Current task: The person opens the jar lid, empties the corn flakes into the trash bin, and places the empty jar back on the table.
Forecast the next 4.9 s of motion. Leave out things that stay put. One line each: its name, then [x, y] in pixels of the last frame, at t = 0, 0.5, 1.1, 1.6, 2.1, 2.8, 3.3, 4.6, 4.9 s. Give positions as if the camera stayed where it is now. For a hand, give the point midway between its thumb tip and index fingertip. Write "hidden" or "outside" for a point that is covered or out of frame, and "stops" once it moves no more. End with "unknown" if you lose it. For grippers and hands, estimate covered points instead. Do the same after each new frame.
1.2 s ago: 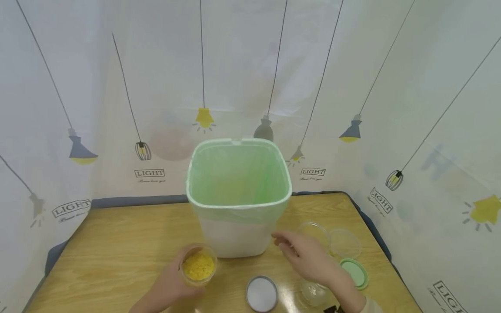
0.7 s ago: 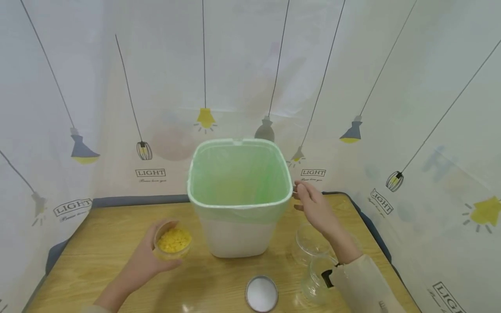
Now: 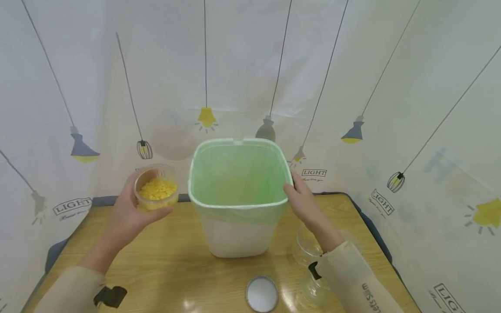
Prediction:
clear plastic jar: [157, 189] [175, 167] [187, 165] [194, 165] [199, 166] [200, 167] [202, 169] [206, 173] [209, 174]
left hand: [169, 187] [184, 165] [192, 161] [195, 160] [198, 160] [202, 162] [202, 159] [208, 163] [211, 167]

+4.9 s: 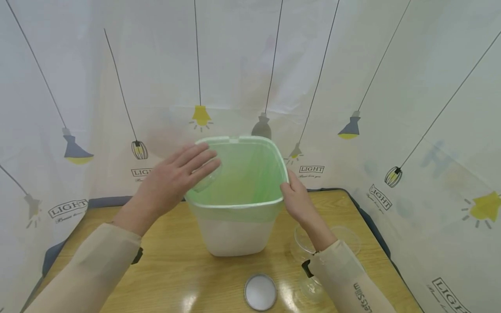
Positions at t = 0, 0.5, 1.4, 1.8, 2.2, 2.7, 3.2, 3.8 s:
clear plastic jar: [203, 174] [203, 173] [202, 172] [200, 169] [181, 169] [152, 212] [184, 268] hidden
left hand: [205, 166] [206, 165] [204, 161] [198, 162] [188, 167] [165, 209] [193, 260] unknown

